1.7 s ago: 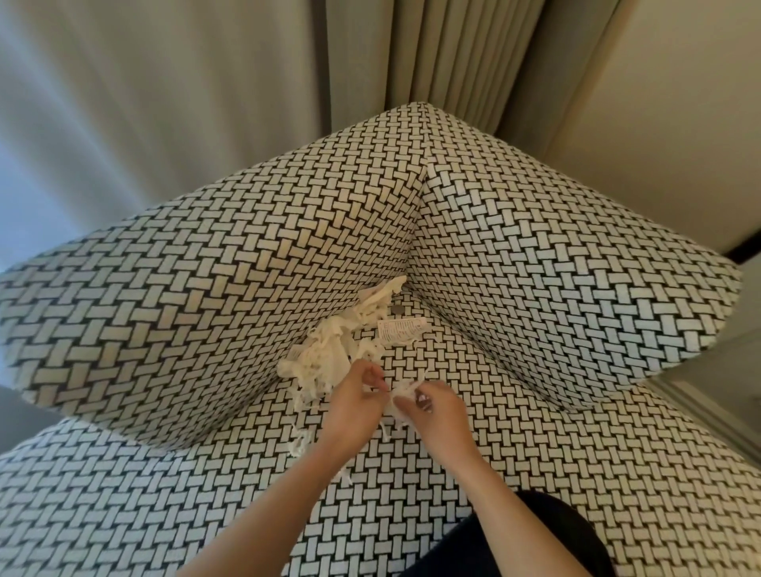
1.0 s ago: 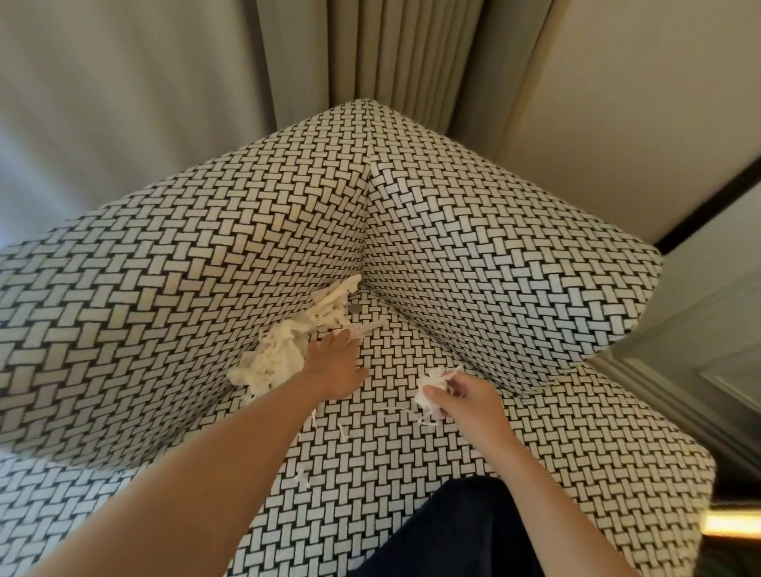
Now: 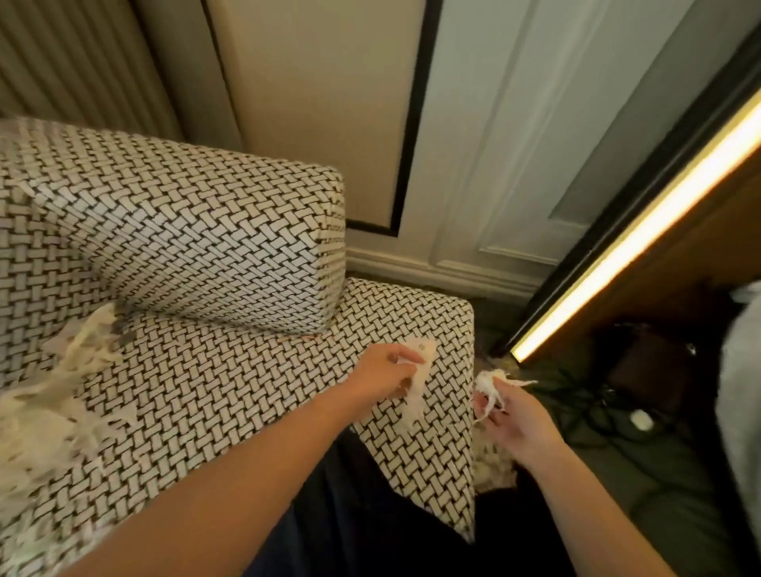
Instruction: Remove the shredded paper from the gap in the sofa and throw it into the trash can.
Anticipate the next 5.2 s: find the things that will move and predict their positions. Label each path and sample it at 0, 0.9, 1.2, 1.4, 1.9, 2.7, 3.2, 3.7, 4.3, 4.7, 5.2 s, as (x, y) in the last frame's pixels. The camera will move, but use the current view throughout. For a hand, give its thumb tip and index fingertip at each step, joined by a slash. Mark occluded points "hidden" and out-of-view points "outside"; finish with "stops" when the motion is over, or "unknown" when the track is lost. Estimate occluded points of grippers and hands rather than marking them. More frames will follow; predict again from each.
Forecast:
small wad of shredded white paper: (491, 385) (537, 419) hidden hidden hidden hidden hidden hidden hidden hidden hidden
large pile of shredded white paper: (42, 422) (42, 422) (42, 422) (42, 422) (42, 422) (42, 422) (52, 430) (67, 430) (61, 430) (41, 431) (48, 429)
left hand: (413, 369)/(426, 362) (517, 405)/(515, 389) (500, 392)/(505, 383) (476, 372)/(485, 366) (262, 338)/(275, 330) (39, 493)/(49, 492) (52, 490)/(59, 503) (59, 494)/(67, 489) stops
right hand: (485, 380)/(480, 380) (569, 419)/(551, 427) (568, 406)/(549, 409) (549, 384)/(527, 383) (354, 320)/(342, 319) (56, 366)/(71, 344) (35, 375)/(92, 315) (80, 362)/(88, 355) (119, 363)/(91, 360) (79, 380)/(70, 366) (41, 392)/(71, 348)

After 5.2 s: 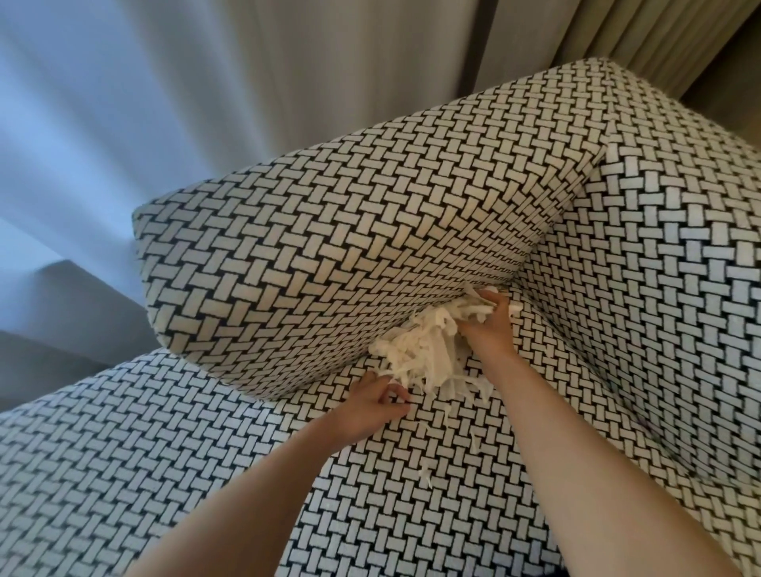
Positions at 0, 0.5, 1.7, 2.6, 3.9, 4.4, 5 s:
large pile of shredded white paper: (429, 346) (428, 346) (468, 377) (455, 369) (462, 380) (458, 385) (445, 384)
left hand: (409, 405)/(410, 399) (410, 407)/(408, 397) (398, 399)/(422, 372) (451, 418)/(485, 405) (403, 343)/(426, 322) (385, 366)/(353, 348) (414, 352)/(372, 342)
right hand: (443, 314)/(474, 291) (477, 330)/(474, 311) (531, 422)/(568, 388) (504, 470)/(505, 420) (492, 393)/(488, 373) (500, 323)/(526, 292) (431, 339)/(450, 299)

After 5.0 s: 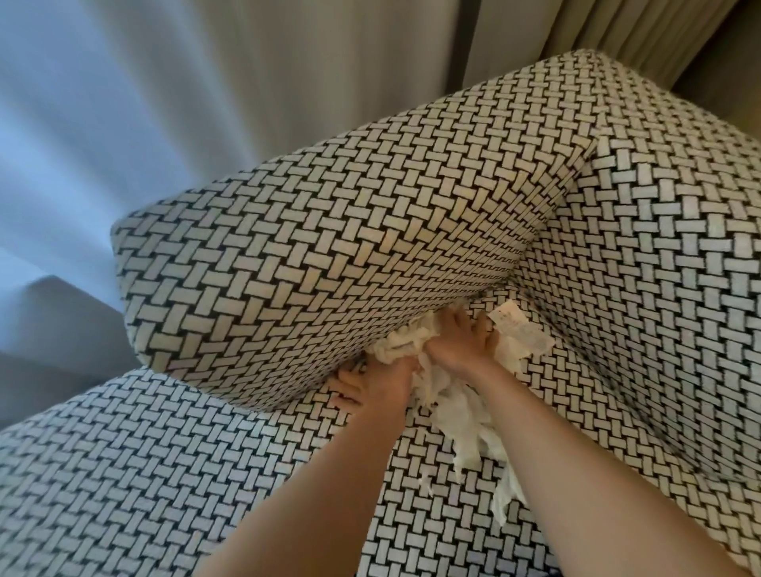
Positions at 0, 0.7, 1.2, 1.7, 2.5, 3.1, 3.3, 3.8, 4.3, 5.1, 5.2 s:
large pile of shredded white paper: (444, 387) (440, 379) (459, 379) (468, 378) (495, 392) (479, 403) (474, 408) (471, 423) (466, 424) (479, 430) (483, 430)
left hand: (411, 355)/(368, 346) (413, 364)/(388, 344) (455, 375)/(440, 337) (476, 365)/(453, 325) (515, 380)/(488, 360) (448, 396)/(428, 339) (448, 398)/(431, 332) (449, 404)/(433, 336) (444, 407)/(430, 336) (461, 408)/(436, 336) (439, 387)/(435, 339)
right hand: (428, 342)/(445, 300) (414, 359)/(409, 326) (445, 368)/(448, 327) (454, 376)/(456, 328) (516, 413)/(525, 378) (466, 306)/(481, 278) (439, 313)/(465, 294) (444, 304)/(448, 301) (438, 316)/(443, 304) (493, 361)/(502, 337) (513, 367)/(519, 346)

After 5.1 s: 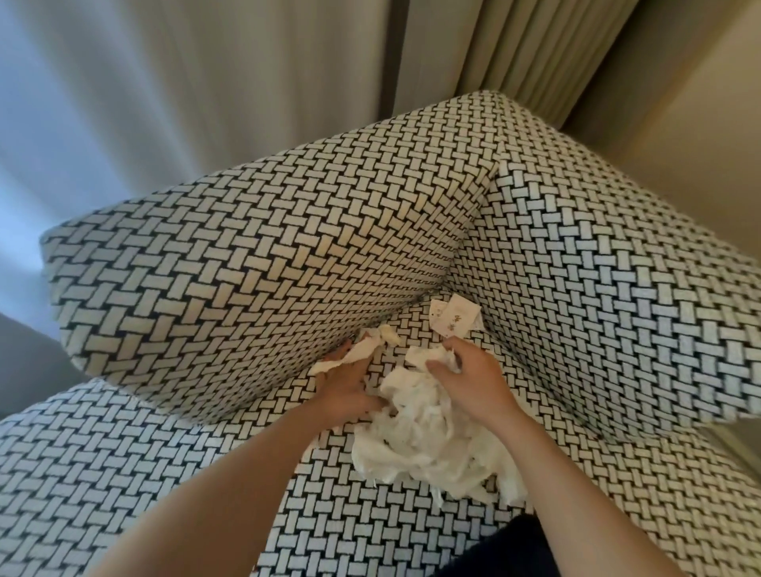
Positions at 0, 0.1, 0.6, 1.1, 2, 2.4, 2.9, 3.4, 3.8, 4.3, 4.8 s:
large pile of shredded white paper: (426, 428) (431, 429) (439, 430) (458, 426) (441, 404) stops
crumpled white tissue bunch: hidden hidden (505, 377) (586, 367) (758, 495) outside outside outside hidden hidden hidden
torn white tissue piece: hidden hidden hidden hidden (567, 443) (640, 446) outside hidden hidden hidden hidden
left hand: (402, 401)/(379, 339) (382, 385)/(378, 341) (401, 373)/(419, 355) (473, 361)/(483, 344) (544, 465)/(557, 461) (614, 464)/(628, 446) outside outside outside (725, 511)/(749, 514) (537, 421)/(545, 418)
right hand: (427, 355)/(435, 334) (444, 358)/(450, 341) (515, 379)/(515, 357) (606, 373)/(615, 350) outside outside outside outside outside outside (551, 466)/(545, 490)

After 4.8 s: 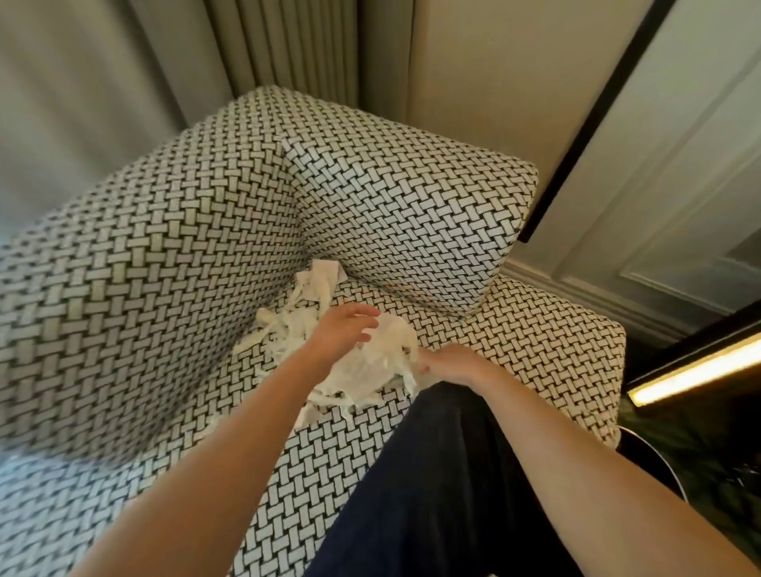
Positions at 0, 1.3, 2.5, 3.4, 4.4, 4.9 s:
white tissue with long translucent strip: hidden (423, 312) (416, 316) (461, 302) (753, 442) outside
paper scraps with printed label: hidden (328, 275) (342, 307) (391, 253) (647, 396) (673, 463)
left hand: (377, 319)/(384, 315) (343, 298)/(347, 290) (346, 321)/(329, 323) (373, 236)/(373, 241) (632, 395)/(618, 388) (662, 452)/(646, 440)
right hand: (411, 348)/(424, 370) (449, 319)/(439, 312) (441, 322)/(432, 316) (486, 298)/(487, 275) outside outside

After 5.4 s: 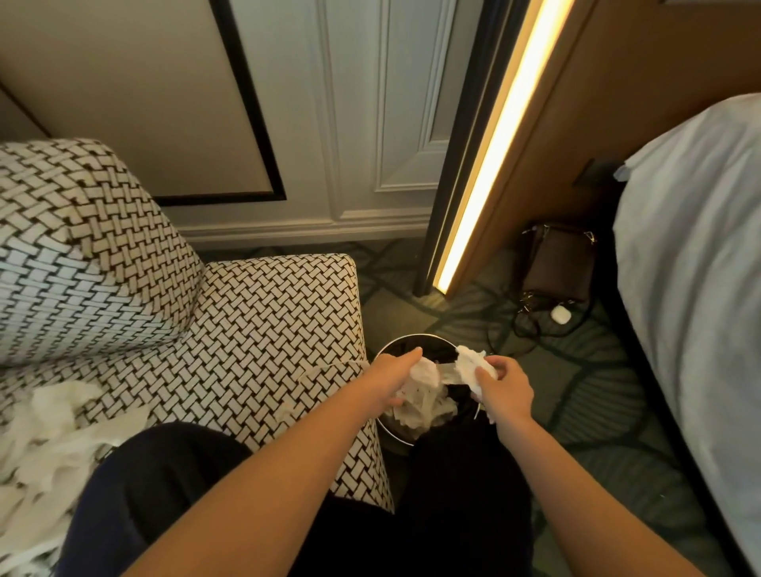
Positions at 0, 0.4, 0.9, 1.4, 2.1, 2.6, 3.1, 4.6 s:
large pile of shredded white paper: (45, 464) (45, 464) (45, 464) (45, 464) (45, 464) (45, 464) outside outside
white tissue with long translucent strip: (465, 369) (437, 381) (383, 364) stops
crumpled white tissue clump: hidden hidden hidden hidden (25, 428) (25, 428) (20, 442) (61, 395)
left hand: (421, 350)/(404, 360) (397, 363)/(390, 366) (360, 362)/(364, 363) (175, 354)/(203, 347) outside outside (44, 477)/(31, 459) (8, 426)/(20, 396)
right hand: (484, 369)/(486, 359) (450, 359)/(453, 358) (424, 345)/(422, 344) (215, 324)/(222, 319) (50, 466)/(59, 449) (56, 472)/(63, 467) (25, 433)/(22, 431) (59, 388)/(56, 382)

